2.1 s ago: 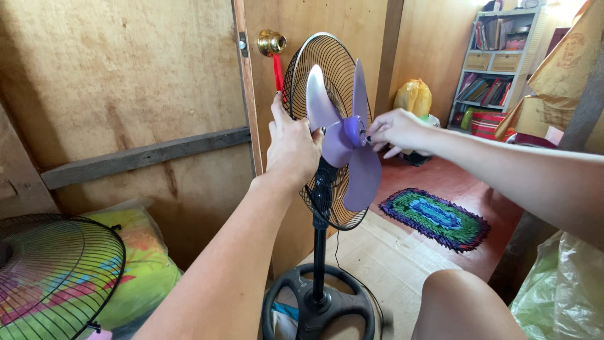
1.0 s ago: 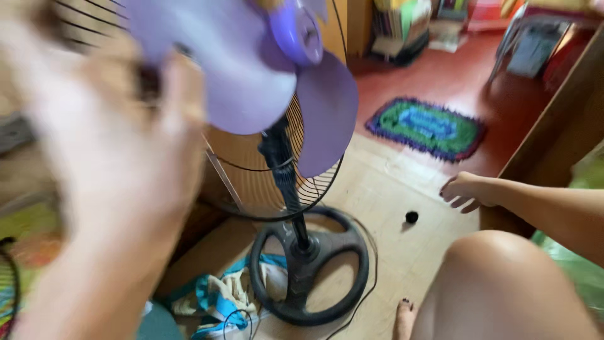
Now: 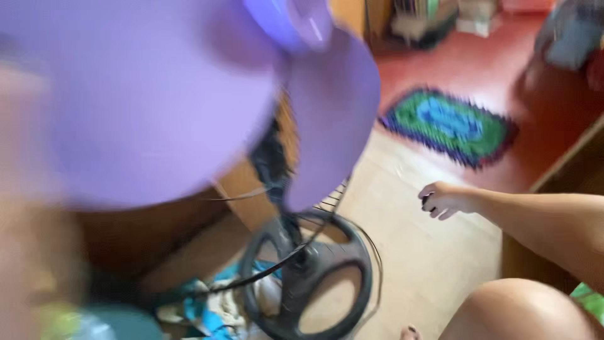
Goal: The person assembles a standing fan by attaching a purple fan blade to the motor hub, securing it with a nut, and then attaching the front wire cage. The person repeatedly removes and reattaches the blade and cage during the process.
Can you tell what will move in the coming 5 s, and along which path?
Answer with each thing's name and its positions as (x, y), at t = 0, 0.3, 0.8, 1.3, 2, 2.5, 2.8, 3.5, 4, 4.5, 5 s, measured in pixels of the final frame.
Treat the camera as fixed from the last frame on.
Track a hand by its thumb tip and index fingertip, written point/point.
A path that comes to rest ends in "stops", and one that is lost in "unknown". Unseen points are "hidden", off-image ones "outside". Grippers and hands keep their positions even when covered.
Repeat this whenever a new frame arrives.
black plastic blade nut: (427, 201) (445, 118) outside outside hidden outside outside outside hidden hidden hidden
right hand: (425, 207)/(419, 198) (441, 120)/(438, 106) outside outside unknown

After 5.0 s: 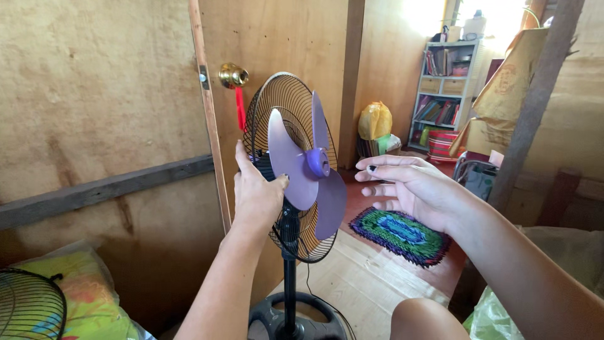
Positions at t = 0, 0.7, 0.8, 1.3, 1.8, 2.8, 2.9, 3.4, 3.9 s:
purple fan blade: (315, 164) (315, 164) (317, 163) (313, 160) (323, 163) (345, 163) (408, 140) (422, 153) (352, 140)
black standing fan with rear cage: (289, 210) (288, 200) (288, 200) (282, 199) (289, 202) (298, 198) (276, 195) (292, 199) (284, 215)
left hand: (289, 179)/(235, 142) (267, 158)/(251, 152) (248, 143)/(255, 157) (247, 154)/(263, 166) (247, 159)/(260, 163) (251, 159)/(263, 159) (232, 162)/(243, 160) (241, 162)/(253, 164) (225, 148)/(230, 160)
right hand: (374, 169)/(360, 166) (316, 163)/(319, 164) (315, 154)/(315, 165) (312, 154)/(310, 157) (325, 162)/(324, 156) (364, 156)/(359, 152) (405, 135)/(396, 139) (431, 146)/(418, 152) (357, 140)/(350, 133)

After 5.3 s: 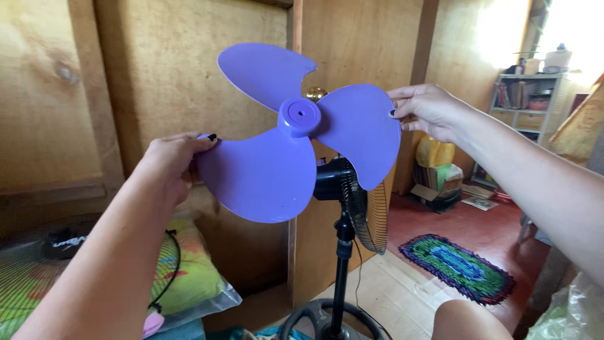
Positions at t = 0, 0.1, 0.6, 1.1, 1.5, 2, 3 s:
purple fan blade: (299, 118) (289, 123) (237, 135) (243, 137) (237, 141) (248, 142) (83, 164)
left hand: (211, 140)/(212, 140) (201, 144)/(200, 148) (143, 152)/(147, 152) (129, 141)/(130, 127) (103, 129)/(129, 136) (124, 157)/(131, 138) outside
right hand: (392, 114)/(381, 100) (384, 113)/(373, 100) (348, 104)/(344, 98) (344, 122)/(339, 110) (341, 129)/(342, 125) (341, 122)/(328, 116) (200, 168)/(188, 174)

